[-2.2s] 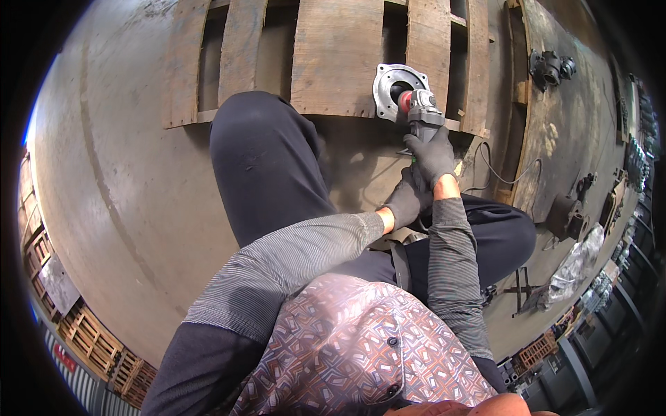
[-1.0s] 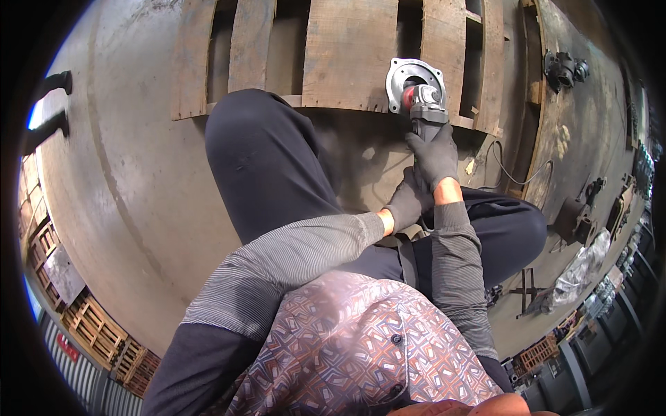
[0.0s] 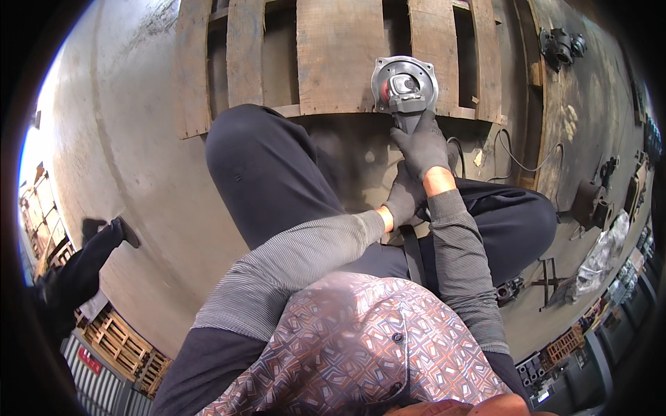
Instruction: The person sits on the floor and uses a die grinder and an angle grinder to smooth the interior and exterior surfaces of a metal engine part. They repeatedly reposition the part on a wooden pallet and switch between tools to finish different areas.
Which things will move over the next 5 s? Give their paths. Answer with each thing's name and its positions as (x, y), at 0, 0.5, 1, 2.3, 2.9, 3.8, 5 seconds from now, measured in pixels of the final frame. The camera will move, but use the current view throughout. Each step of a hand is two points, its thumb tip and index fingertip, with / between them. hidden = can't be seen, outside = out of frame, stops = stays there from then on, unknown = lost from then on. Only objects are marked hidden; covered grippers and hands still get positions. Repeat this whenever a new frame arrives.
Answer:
gray angle grinder with red disc: (412, 131) (427, 134) (431, 123) (425, 121) (466, 139) (438, 138) (427, 140)
left hand: (437, 188)/(425, 166) (443, 190)/(425, 166) (444, 180)/(434, 156) (439, 175)/(427, 158) (465, 194)/(442, 164) (449, 188)/(425, 163) (425, 198)/(404, 173)
right hand: (397, 133)/(427, 116) (409, 132)/(440, 123) (417, 119)/(445, 112) (410, 116)/(439, 108) (453, 125)/(471, 129) (421, 131)/(448, 134) (413, 134)/(436, 137)

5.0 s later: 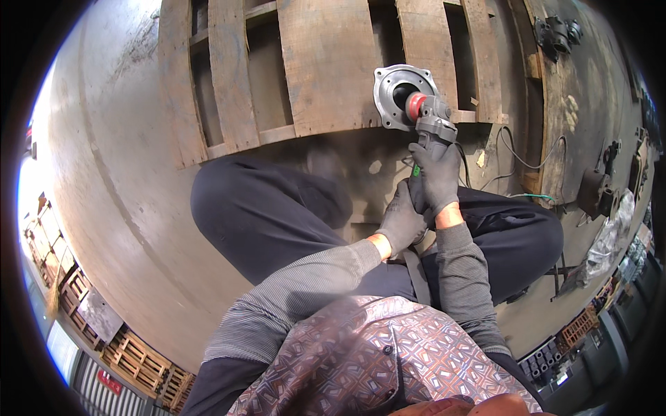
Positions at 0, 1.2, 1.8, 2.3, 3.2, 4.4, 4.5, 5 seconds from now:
gray angle grinder with red disc: (429, 152) (433, 149) (596, 160) (588, 171) (589, 184) (585, 205) (583, 200) (591, 169)
metal engine part with round shiny flange: (405, 97) (405, 97) (394, 93) (395, 93) (463, 60) (581, 79) stops
left hand: (431, 212)/(408, 187) (453, 206)/(435, 181) (378, 87)/(357, 95) (393, 95)/(371, 72) (466, 55)/(462, 56) (535, 90)/(535, 80) (527, 99)/(524, 84) (598, 194)/(581, 180)
right hand: (414, 148)/(438, 148) (416, 148)/(444, 136) (628, 162)/(608, 134) (617, 168)/(601, 149) (612, 178)/(599, 162) (607, 200)/(595, 184) (605, 194)/(591, 180) (608, 149)/(592, 132)

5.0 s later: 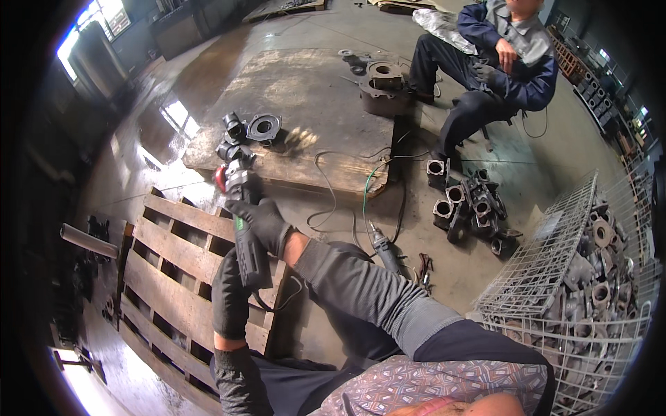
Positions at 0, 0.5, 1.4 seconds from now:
gray angle grinder with red disc: (246, 229) (207, 274) (223, 291)
left hand: (228, 261)/(247, 248) (234, 309)/(230, 295) (248, 310)/(248, 304)
right hand: (229, 206)/(237, 207) (185, 263)/(198, 251) (214, 257)/(221, 251)

